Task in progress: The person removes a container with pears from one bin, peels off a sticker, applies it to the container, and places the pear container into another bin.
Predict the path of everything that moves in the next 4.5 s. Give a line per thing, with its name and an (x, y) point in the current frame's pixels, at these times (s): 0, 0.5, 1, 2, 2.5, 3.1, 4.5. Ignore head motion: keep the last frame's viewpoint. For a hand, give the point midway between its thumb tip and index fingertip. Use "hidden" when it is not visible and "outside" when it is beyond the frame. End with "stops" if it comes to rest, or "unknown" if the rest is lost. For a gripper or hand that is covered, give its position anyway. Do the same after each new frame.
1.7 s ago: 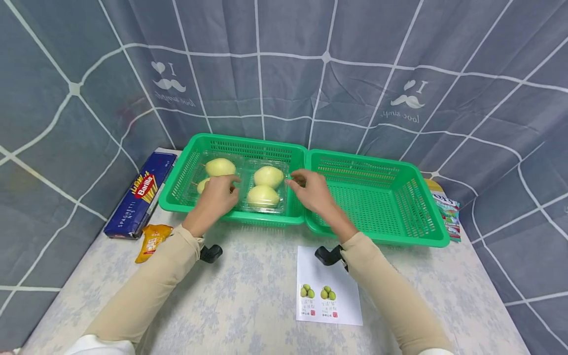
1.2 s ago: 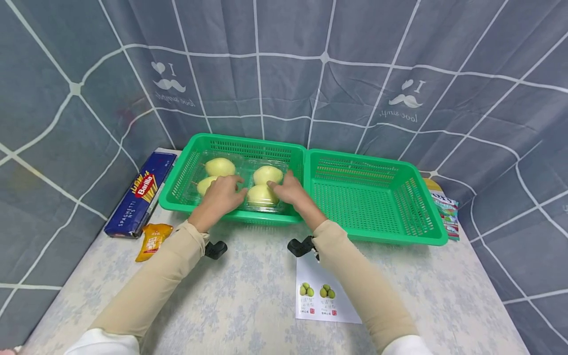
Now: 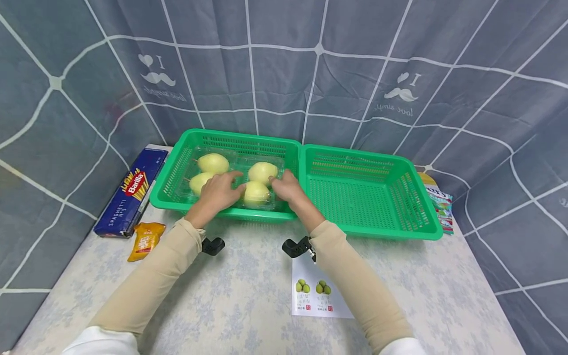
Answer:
clear plastic container with two pears: (260, 183) (257, 182) (258, 183) (258, 184) (260, 179) (255, 172) (255, 192)
left hand: (242, 180) (242, 180) (243, 180) (242, 182) (238, 176) (232, 177) (226, 183)
right hand: (277, 173) (279, 171) (273, 172) (268, 182) (265, 178) (265, 173) (283, 198)

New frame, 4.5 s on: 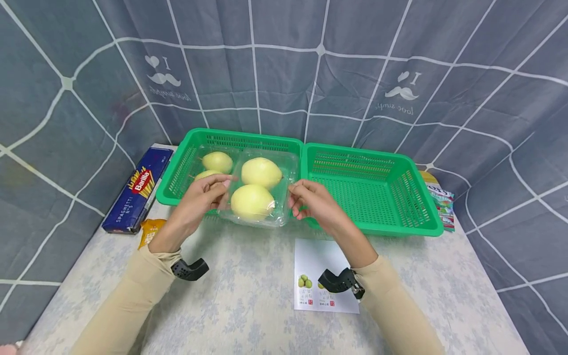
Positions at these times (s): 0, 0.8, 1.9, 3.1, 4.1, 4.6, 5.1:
clear plastic container with two pears: (258, 188) (259, 215) (254, 269) (257, 269) (258, 254) stops
left hand: (230, 180) (227, 206) (222, 262) (230, 283) (239, 268) stops
right hand: (285, 194) (291, 221) (287, 276) (283, 282) (318, 267) (298, 281) (298, 284)

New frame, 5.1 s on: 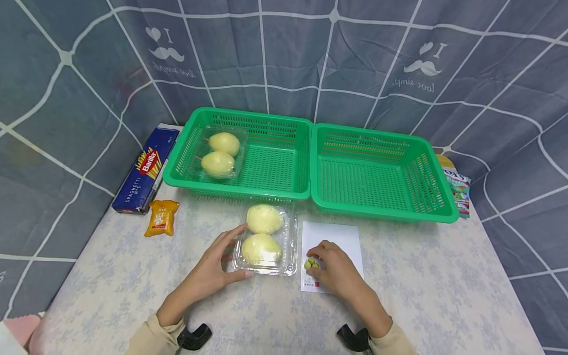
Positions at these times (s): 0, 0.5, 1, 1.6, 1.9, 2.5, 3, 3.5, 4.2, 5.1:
pear label sticker: (311, 272) (310, 273) (311, 273) (310, 272) (311, 273) (311, 274) (312, 274) (314, 273) (319, 271) (326, 274)
left hand: (246, 249) (247, 249) (247, 249) (247, 250) (247, 249) (247, 249) (247, 249) (247, 249) (248, 249) (314, 311)
right hand: (305, 266) (304, 264) (304, 264) (305, 264) (305, 261) (306, 263) (305, 261) (307, 258) (320, 261) (321, 271)

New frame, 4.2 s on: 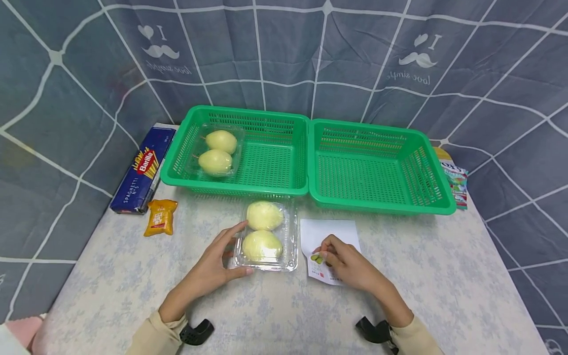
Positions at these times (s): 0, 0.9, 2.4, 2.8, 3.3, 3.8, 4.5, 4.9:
pear label sticker: (319, 265) (327, 268) (336, 266) (301, 244) (272, 222) (267, 223) stops
left hand: (247, 246) (315, 306) (323, 311) (290, 249) (258, 217) (256, 217) (255, 219) (256, 212)
right hand: (319, 256) (321, 266) (338, 254) (306, 232) (283, 217) (278, 219) (278, 221) (288, 219)

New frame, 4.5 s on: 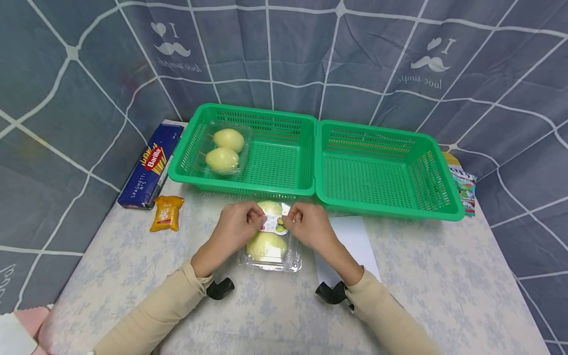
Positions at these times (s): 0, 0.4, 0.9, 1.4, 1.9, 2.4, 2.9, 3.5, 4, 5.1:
clear plastic container with two pears: (270, 235) (270, 235) (270, 235) (270, 235) (270, 235) (272, 239) (274, 246) (275, 245) (277, 247) (310, 222)
left hand: (261, 218) (261, 211) (269, 231) (273, 240) (246, 216) (244, 216) (247, 232) (247, 232) (247, 235) (272, 211)
right hand: (283, 221) (293, 219) (282, 232) (278, 243) (299, 224) (300, 223) (302, 242) (303, 243) (304, 244) (341, 218)

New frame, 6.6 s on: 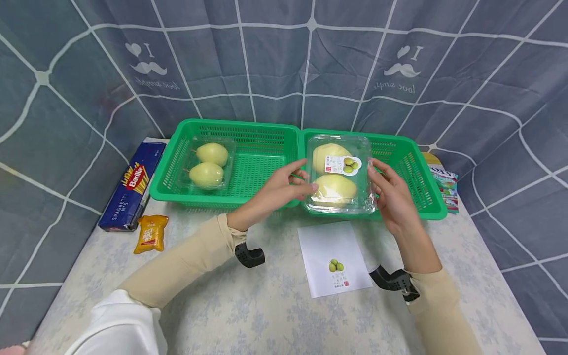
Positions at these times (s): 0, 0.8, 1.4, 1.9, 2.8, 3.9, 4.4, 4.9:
clear plastic container with two pears: (338, 175) (342, 165) (343, 164) (336, 173) (328, 174) stops
clear plastic container with two pears: (209, 166) (209, 166) (209, 166) (209, 166) (209, 166) (222, 167) (236, 167) (236, 168)
left hand: (310, 171) (316, 162) (322, 166) (334, 187) (335, 192) (206, 154) (210, 158) (207, 164)
right hand: (366, 163) (366, 153) (361, 152) (352, 166) (346, 168) (274, 181) (261, 160) (257, 162)

